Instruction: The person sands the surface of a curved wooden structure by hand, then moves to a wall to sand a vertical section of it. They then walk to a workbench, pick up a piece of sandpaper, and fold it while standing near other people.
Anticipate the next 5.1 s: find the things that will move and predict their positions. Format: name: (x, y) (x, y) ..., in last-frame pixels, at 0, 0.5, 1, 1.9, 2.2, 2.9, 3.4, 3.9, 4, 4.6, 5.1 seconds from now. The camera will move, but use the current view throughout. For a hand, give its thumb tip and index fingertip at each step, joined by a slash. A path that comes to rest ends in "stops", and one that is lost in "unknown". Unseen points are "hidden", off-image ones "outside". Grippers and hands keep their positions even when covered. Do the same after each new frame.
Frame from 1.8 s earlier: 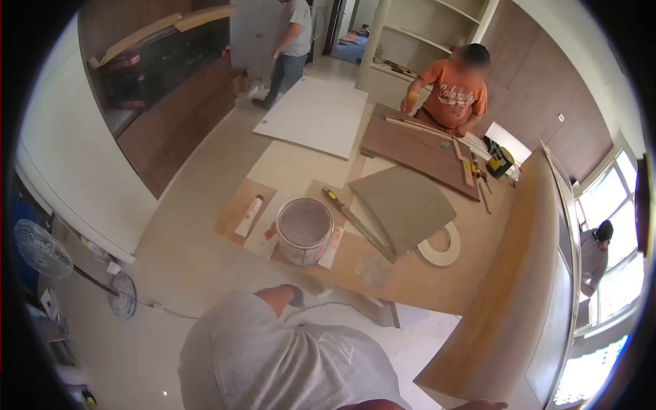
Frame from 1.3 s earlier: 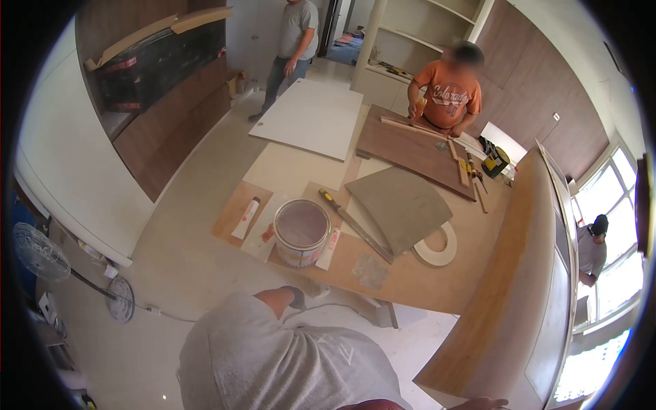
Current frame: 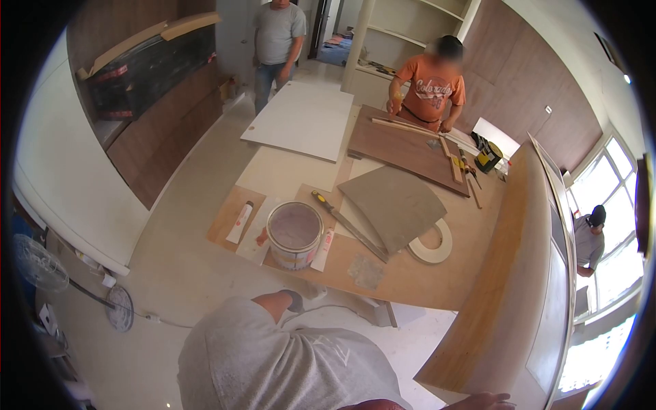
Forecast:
left hand: (303, 312)/(294, 306) (397, 263)/(401, 245) (462, 174)/(470, 143) (354, 330)/(358, 323) (355, 355)/(354, 335) (343, 362)/(340, 343) (428, 353)/(444, 335) (551, 359)/(566, 339) (553, 362)/(568, 347) (537, 370)/(544, 352) (538, 379)/(543, 360)
right hand: (502, 390)/(513, 401) (503, 391)/(514, 400) (503, 392)/(514, 396) (504, 397)/(516, 404) (507, 396)/(519, 402) (509, 396)/(521, 399) (516, 400)/outside (514, 401)/outside (514, 400)/outside (514, 403)/outside (506, 394)/outside

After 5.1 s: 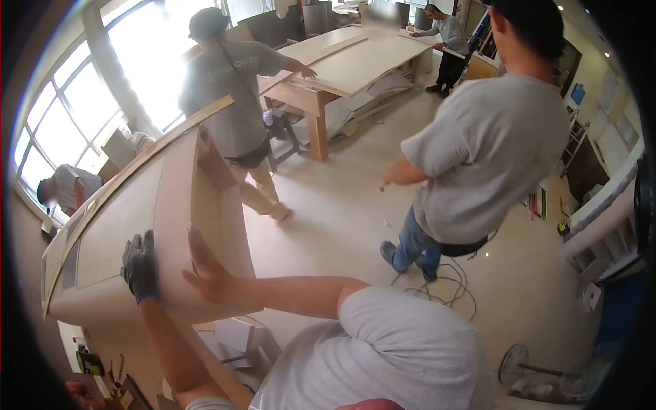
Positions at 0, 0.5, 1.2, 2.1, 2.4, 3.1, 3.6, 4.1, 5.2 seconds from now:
folded gray sandpaper: hidden hidden hidden (198, 147) (201, 143) (202, 128) (202, 131) (199, 131) (183, 196)
right hand: (185, 272)/(192, 229) (173, 247)/(184, 212) (178, 240)/(180, 207) (185, 163)/(196, 147) (188, 159)/(195, 147) (198, 132)/(202, 127) (195, 145)/(199, 133) (191, 142)/(195, 132) (193, 235)/(186, 203)

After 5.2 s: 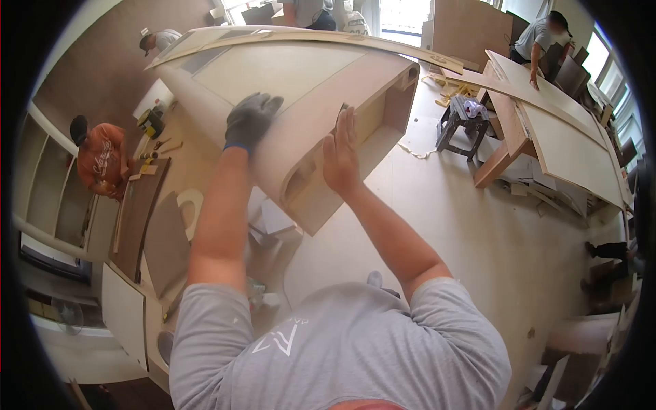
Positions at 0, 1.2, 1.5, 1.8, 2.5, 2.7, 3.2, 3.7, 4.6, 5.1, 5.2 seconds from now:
long light wooden plank: (275, 36) (275, 36) (275, 36) (275, 36) (275, 36) (275, 36) (275, 36) (312, 41) (125, 233) stops
folded gray sandpaper: (344, 108) hidden hidden hidden (466, 75) (456, 60) (453, 68) (407, 52) (353, 39) (344, 54) (360, 61)
left hand: (275, 101)/(269, 99) (275, 99)/(265, 94) (261, 113)/(254, 102) (311, 118)/(301, 109) (374, 73)/(354, 64) (442, 79)/(418, 63) (441, 91)/(421, 83) (397, 150)/(374, 150) (381, 42)/(368, 39) (379, 44)/(366, 43) (378, 46)/(365, 43)
right hand: (320, 146)/(342, 116) (392, 268)/(397, 257) (451, 338)/(450, 337) (471, 331)/(469, 330) (475, 70)/(461, 70) (464, 55)/(451, 58) (464, 68)/(445, 72) (419, 67)/(403, 50) (362, 45)/(347, 41) (346, 51)/(337, 57) (363, 57)/(351, 61)

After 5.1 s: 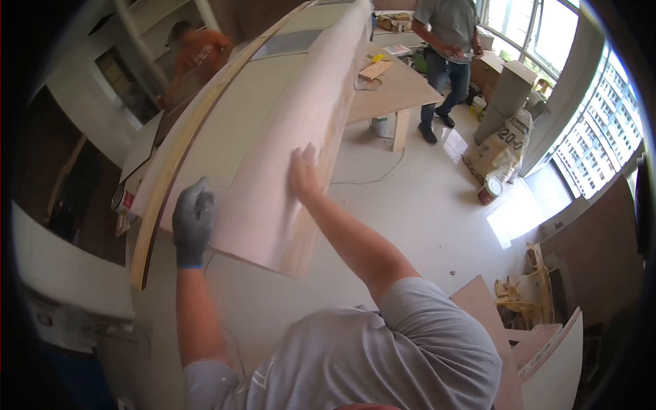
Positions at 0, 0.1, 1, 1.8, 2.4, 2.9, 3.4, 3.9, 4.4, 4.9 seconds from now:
folded gray sandpaper: (306, 153) (298, 179) (348, 174) (375, 47) (324, 36) (344, 46) (316, 104) (278, 236) (269, 273) (290, 220)
left hand: (208, 196)/(204, 182) (206, 196)/(202, 181) (208, 179)/(199, 173) (375, 47)/(368, 44) (331, 38)/(319, 39) (351, 48)/(340, 47) (326, 108)/(310, 100) (272, 202)/(268, 224) (260, 240)/(258, 261) (283, 210)/(280, 220)
right hand: (294, 154)/(308, 148) (287, 179)/(303, 169) (352, 169)/(353, 178) (434, 58)/(429, 64) (458, 64)/(458, 67) (458, 73)/(461, 76) (411, 50)/(412, 50) (312, 46)/(308, 44) stops

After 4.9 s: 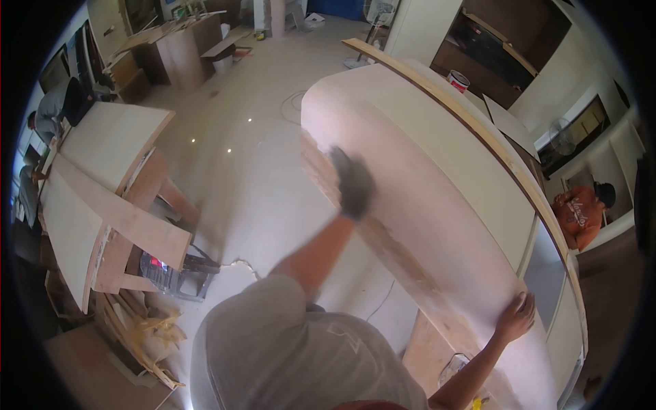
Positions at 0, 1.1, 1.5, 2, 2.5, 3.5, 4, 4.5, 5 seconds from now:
folded gray sandpaper: (336, 155) (340, 119) (337, 124) (315, 107) (310, 81) (332, 141) (311, 128) (306, 118) (340, 118)
left hand: (348, 156)/(340, 146) (369, 135)/(345, 115) (366, 132)/(339, 116) (345, 115)/(320, 103) (338, 93)/(328, 81) (359, 140)/(327, 132) (339, 131)/(318, 128) (320, 119)/(304, 119) (359, 121)/(330, 111)

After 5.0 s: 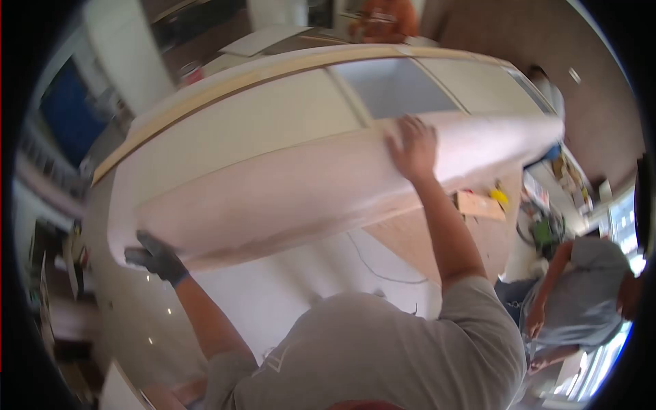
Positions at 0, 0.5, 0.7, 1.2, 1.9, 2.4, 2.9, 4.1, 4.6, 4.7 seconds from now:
folded gray sandpaper: (139, 244) (198, 211) (231, 209) (351, 167) hidden hidden hidden hidden hidden hidden
left hand: (145, 231)/(133, 247) (229, 212)/(198, 202) (273, 212)/(235, 199) (386, 191)/(371, 157) (483, 155)/(492, 136) (453, 215)/(461, 206) (307, 348)/(300, 349) (193, 367)/(194, 368) (202, 369)/(203, 368) (190, 365)/(193, 366)
right hand: (390, 136)/(402, 120) (427, 153)/(442, 130) (462, 141)/(473, 125) (477, 136)/(489, 123) (482, 154)/(493, 137) (510, 134)/(517, 127) (487, 161)/(491, 150) (281, 286)/(288, 282) (247, 282)/(254, 281) (237, 283)/(244, 282)

